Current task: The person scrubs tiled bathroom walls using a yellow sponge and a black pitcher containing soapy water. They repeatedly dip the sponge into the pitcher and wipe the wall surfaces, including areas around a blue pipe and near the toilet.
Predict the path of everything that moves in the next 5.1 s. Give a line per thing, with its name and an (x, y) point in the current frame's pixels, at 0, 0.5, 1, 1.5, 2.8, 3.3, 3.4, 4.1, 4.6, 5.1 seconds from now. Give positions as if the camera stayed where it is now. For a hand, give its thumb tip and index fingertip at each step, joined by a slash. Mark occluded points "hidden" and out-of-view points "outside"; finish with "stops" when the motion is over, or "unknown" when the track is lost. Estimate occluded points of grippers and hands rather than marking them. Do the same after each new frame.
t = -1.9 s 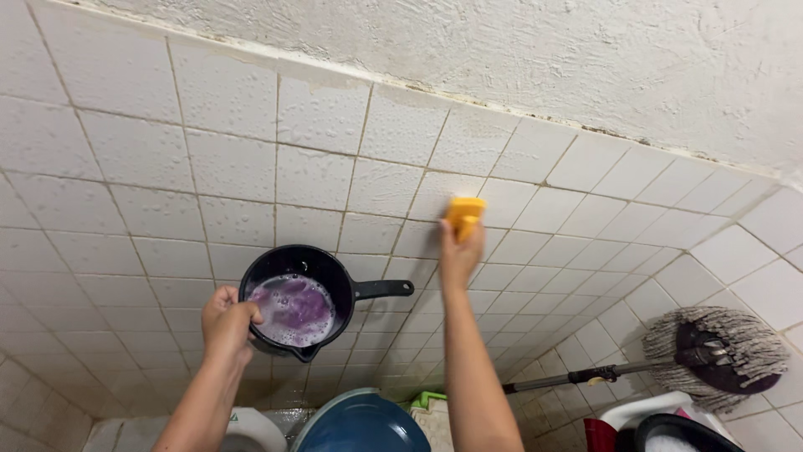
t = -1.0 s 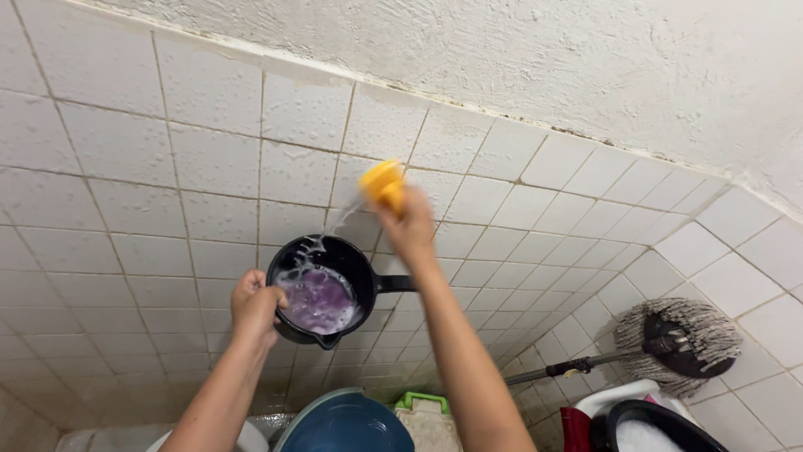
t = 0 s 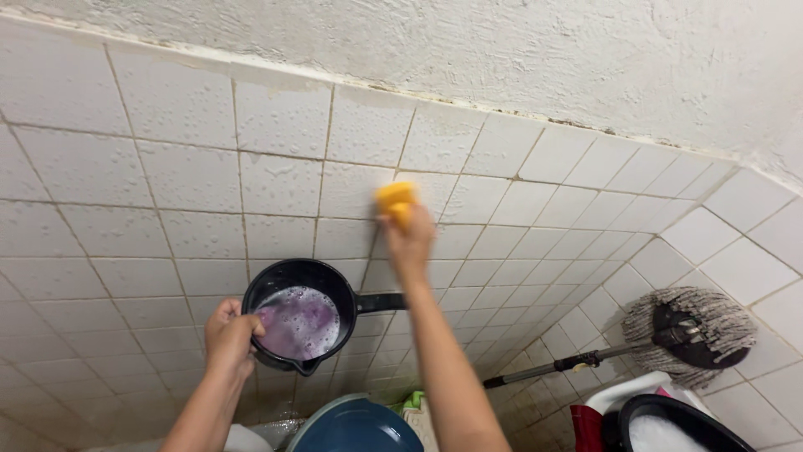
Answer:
black pitcher: (300, 314) (298, 311) (265, 302) (202, 315) (82, 310) (144, 309) (159, 309) (243, 296) (289, 295) (311, 302)
yellow scrub sponge with handle: (397, 203) (446, 195) (418, 168) (215, 133) (35, 166) (173, 172) (178, 191) (311, 163) (443, 141) (412, 187)
left hand: (259, 321)/(246, 314) (257, 320)/(242, 313) (218, 316)/(200, 309) (151, 333)/(130, 328) (19, 331)/outside (90, 323)/(66, 318) (103, 324)/(81, 315) (198, 314)/(176, 306) (248, 309)/(230, 300) (271, 315)/(256, 305)
right hand: (383, 214)/(399, 207) (427, 200)/(443, 196) (399, 180)/(411, 171) (216, 156)/(234, 148) (38, 190)/(65, 191) (169, 189)/(193, 192) (171, 208)/(199, 207) (304, 187)/(326, 179) (434, 149)/(462, 150) (396, 198)/(421, 194)

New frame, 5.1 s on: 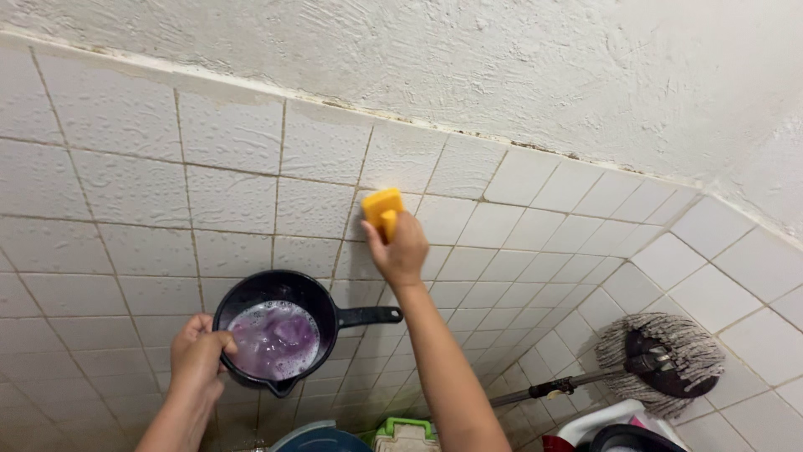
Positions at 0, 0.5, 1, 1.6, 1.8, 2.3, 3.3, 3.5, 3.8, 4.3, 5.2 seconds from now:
black pitcher: (276, 329) (278, 333) (324, 332) (343, 320) (346, 319) (335, 324) (268, 333) (262, 331) (246, 324) (230, 321) (201, 333)
yellow scrub sponge with handle: (383, 212) (415, 234) (304, 335) (447, 151) (520, 173) (485, 170) (291, 255) (232, 342) (237, 221) (391, 155) (195, 217)
left hand: (232, 343)/(216, 332) (236, 342)/(221, 332) (286, 338)/(272, 330) (303, 326)/(290, 316) (305, 327)/(291, 315) (293, 331)/(281, 320) (226, 345)/(213, 336) (216, 346)/(200, 340) (201, 335)/(180, 329) (180, 333)/(163, 328) (158, 349)/(136, 342)
right hand: (367, 223)/(392, 219) (398, 241)/(423, 243) (313, 345)/(306, 333) (428, 169)/(448, 160) (499, 164)/(515, 166) (462, 178)/(479, 174) (282, 280)/(296, 267) (244, 362)/(241, 345) (228, 252)/(242, 233) (368, 160)/(389, 149) (206, 239)/(213, 230)

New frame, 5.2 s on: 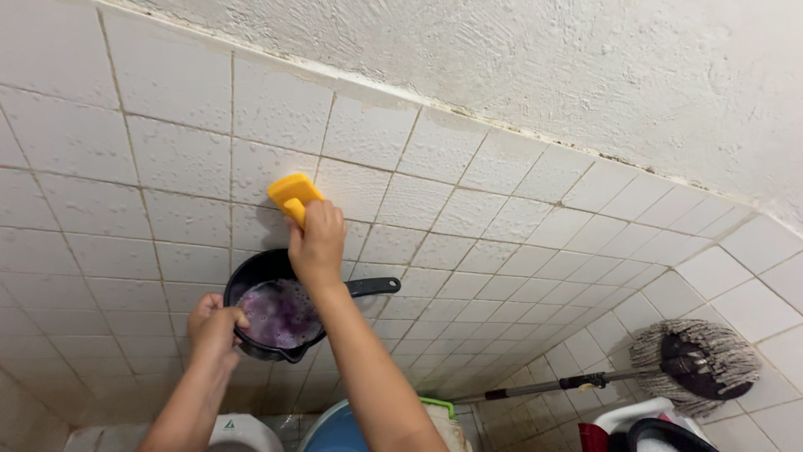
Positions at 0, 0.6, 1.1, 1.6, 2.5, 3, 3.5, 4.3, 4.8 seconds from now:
black pitcher: (280, 305) (266, 299) (254, 297) (211, 285) (173, 308) (200, 306) (244, 300) (335, 293) (357, 293)
yellow scrub sponge with handle: (295, 198) (286, 225) (227, 210) (319, 87) (167, 161) (205, 194) (378, 184) (393, 162) (417, 160)
left hand: (243, 317)/(226, 309) (226, 312)/(208, 306) (208, 304)/(187, 298) (160, 296)/(134, 289) (124, 318)/(103, 310) (155, 314)/(136, 307) (199, 309)/(180, 299) (297, 302)/(284, 291) (321, 304)/(310, 292)
right hand: (302, 220)/(310, 212) (287, 252)/(296, 235) (232, 238)/(240, 217) (293, 106)/(310, 93) (167, 186)/(166, 172) (205, 219)/(220, 211) (358, 200)/(372, 190) (383, 188)/(391, 174) (414, 186)/(429, 179)

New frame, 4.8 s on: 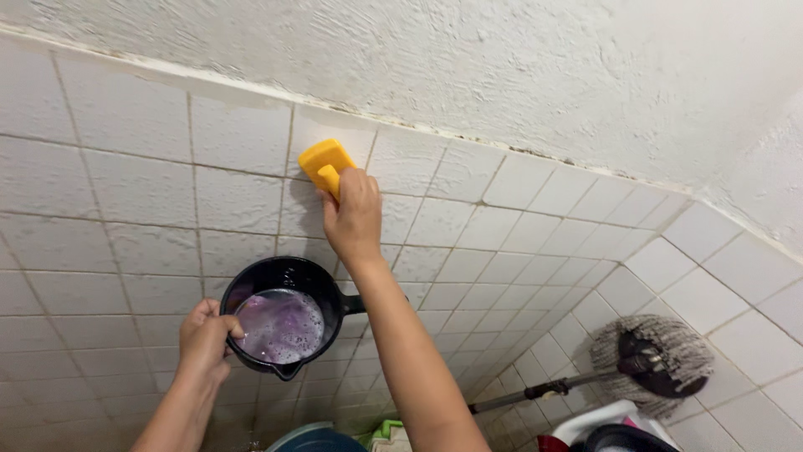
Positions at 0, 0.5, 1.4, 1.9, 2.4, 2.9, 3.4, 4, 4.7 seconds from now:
black pitcher: (282, 315) (283, 329) (211, 342) (31, 324) (15, 338) (19, 352) (77, 344) outside outside
yellow scrub sponge with handle: (327, 167) (393, 214) (169, 333) (145, 94) (249, 169) (120, 188) (92, 205) outside outside
left hand: (240, 332)/(226, 320) (242, 338)/(228, 326) (153, 354)/(134, 348) outside outside outside (11, 367)/outside outside outside
right hand: (327, 195)/(344, 186) (376, 227)/(393, 222) (186, 355)/(182, 332) (112, 110)/(145, 102) (212, 157)/(250, 153) (103, 204)/(110, 196) (78, 231)/(111, 206) outside outside

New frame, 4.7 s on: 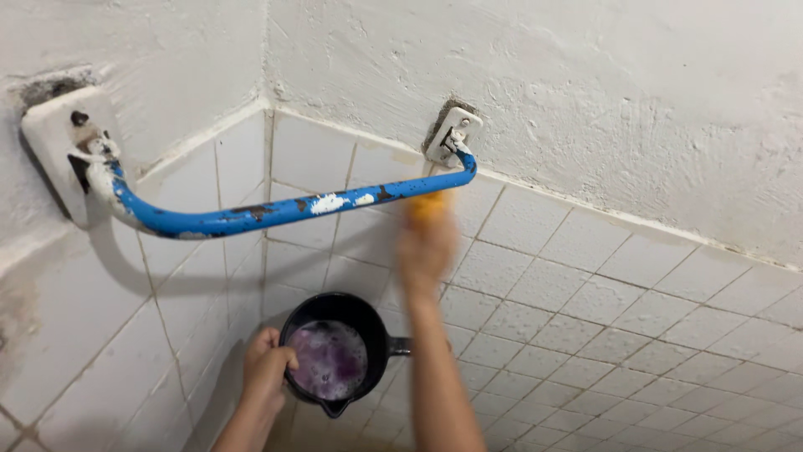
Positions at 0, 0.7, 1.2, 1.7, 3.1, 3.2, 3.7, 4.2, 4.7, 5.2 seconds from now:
black pitcher: (334, 350) (308, 379) (289, 398) (293, 407) (298, 402) (308, 399) (342, 391) (312, 382) (292, 389) (305, 378)
yellow scrub sponge with handle: (428, 206) (294, 180) (450, 281) (306, 209) (306, 278) (344, 284) (342, 347) (303, 183) (286, 276) (360, 305)
left hand: (292, 359)/(277, 352) (272, 391)/(256, 385) (247, 415)/(230, 406) (253, 425)/(238, 418) (264, 415)/(251, 408) (269, 414)/(257, 406) (306, 400)/(291, 395) (273, 398)/(259, 391) (254, 401)/(241, 394) (269, 391)/(254, 385)
right hand: (413, 212)/(419, 210) (289, 204)/(300, 200) (425, 278)/(438, 282) (296, 238)/(306, 229) (304, 295)/(314, 288) (341, 303)/(350, 294) (356, 373)/(358, 350) (307, 214)/(301, 206) (276, 286)/(274, 280) (346, 313)/(342, 306)

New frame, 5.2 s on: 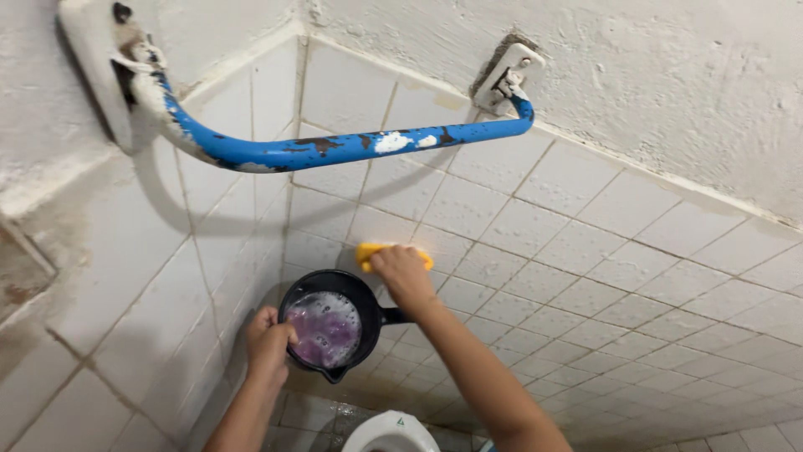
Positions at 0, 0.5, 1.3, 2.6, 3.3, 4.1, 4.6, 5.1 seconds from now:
black pitcher: (329, 321) (361, 324) (362, 313) (341, 316) (358, 305) (341, 310) (337, 304) (342, 287)
yellow scrub sponge with handle: (391, 255) (456, 268) (569, 118) (533, 166) (435, 218) (302, 140) (417, 90) (420, 175)
left hand: (293, 331)/(279, 326) (327, 331)/(314, 324) (327, 325)/(314, 322) (303, 324)/(288, 317) (321, 311)/(308, 304) (302, 320)/(287, 311) (300, 314)/(286, 308) (305, 299)/(290, 294)
right hand: (376, 262)/(372, 255) (441, 275)/(441, 269) (542, 142)/(571, 146) (503, 164)/(527, 169) (429, 235)/(448, 221) (301, 165)/(305, 147) (397, 112)/(418, 104) (403, 193)/(430, 183)

